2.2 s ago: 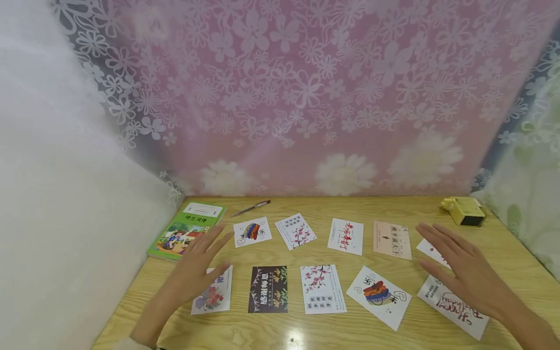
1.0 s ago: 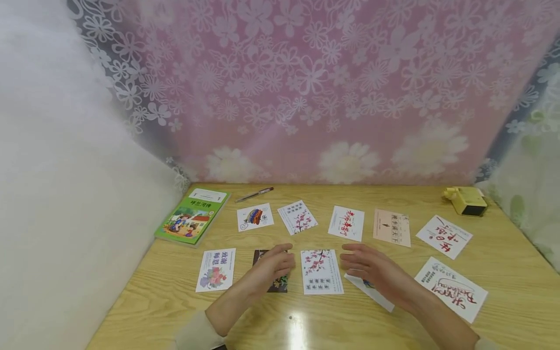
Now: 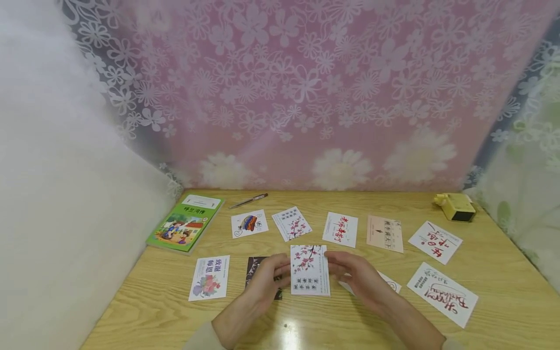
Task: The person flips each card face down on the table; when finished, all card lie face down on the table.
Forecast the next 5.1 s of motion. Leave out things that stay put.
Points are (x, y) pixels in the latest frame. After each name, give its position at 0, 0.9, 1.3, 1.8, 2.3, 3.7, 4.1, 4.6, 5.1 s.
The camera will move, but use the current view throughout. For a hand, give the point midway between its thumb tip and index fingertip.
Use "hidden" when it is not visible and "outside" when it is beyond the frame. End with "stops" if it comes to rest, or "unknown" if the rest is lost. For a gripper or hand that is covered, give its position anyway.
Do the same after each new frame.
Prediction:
white card with pink blossoms: (310, 270) (305, 258) (306, 257) (308, 256) (310, 263) (311, 270) stops
left hand: (299, 258) (289, 250) (294, 253) (296, 255) (297, 260) (298, 261) (302, 262) (325, 255) (342, 246)
right hand: (334, 252) (332, 252) (333, 254) (337, 255) (329, 262) (329, 262) (346, 250) (382, 251) (411, 266)

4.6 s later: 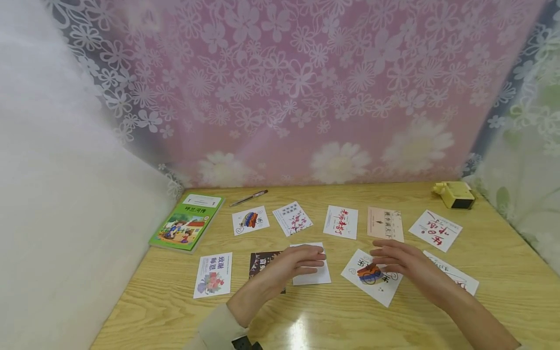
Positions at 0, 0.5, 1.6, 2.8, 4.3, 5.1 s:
white card with colorful cake: (373, 276) (373, 276) (374, 275) (374, 261) (370, 261) (365, 265)
left hand: (326, 248) (343, 239) (360, 255) (359, 249) (350, 255) (349, 256)
right hand: (382, 242) (412, 256) (408, 261) (400, 255) (394, 260) (394, 255)

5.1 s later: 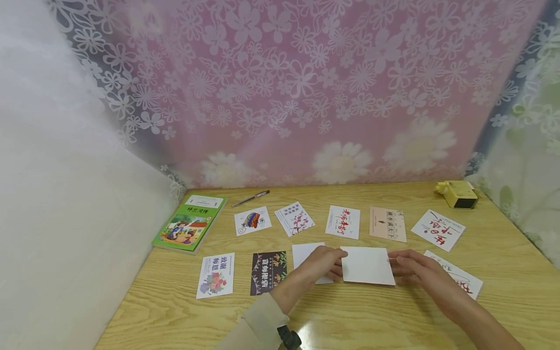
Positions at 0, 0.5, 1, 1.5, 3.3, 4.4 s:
left hand: (351, 256) (351, 255) (357, 253) (380, 250) (422, 253) (435, 268)
right hand: (397, 255) (397, 254) (401, 252) (427, 253) unknown

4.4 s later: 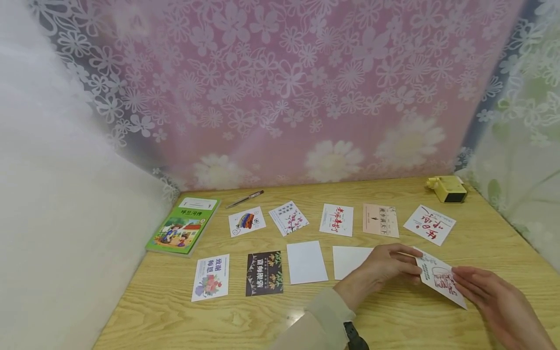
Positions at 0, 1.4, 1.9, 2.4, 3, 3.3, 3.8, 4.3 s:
Happy Birthday card: (440, 277) (441, 259) (435, 260) (431, 263) (432, 272) stops
left hand: (426, 262) (416, 252) (411, 254) (409, 252) (409, 256) (408, 256) (408, 256) (406, 239)
right hand: (472, 269) (471, 255) unknown

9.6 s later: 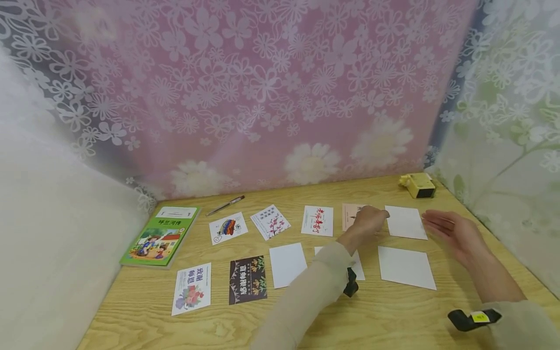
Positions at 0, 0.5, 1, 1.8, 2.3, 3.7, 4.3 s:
left hand: (390, 219) (359, 202) (350, 203) (348, 204) (348, 200) (350, 211) (354, 212)
right hand: (435, 211) (404, 208) (386, 207) (380, 205) (382, 199) (387, 208) (385, 214)

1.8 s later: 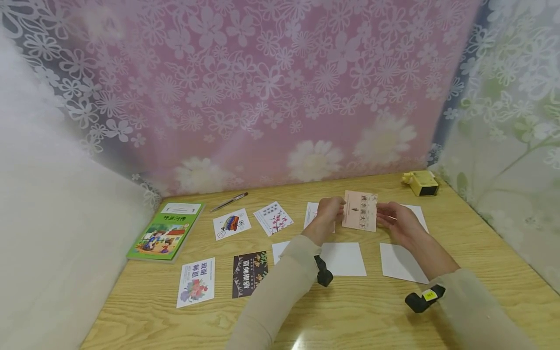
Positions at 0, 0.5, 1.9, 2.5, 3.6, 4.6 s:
left hand: (350, 201) (350, 198) (352, 208) (356, 209) (319, 200) (309, 201)
right hand: (383, 202) (384, 196) (389, 205) (387, 211) (355, 204) (344, 204)

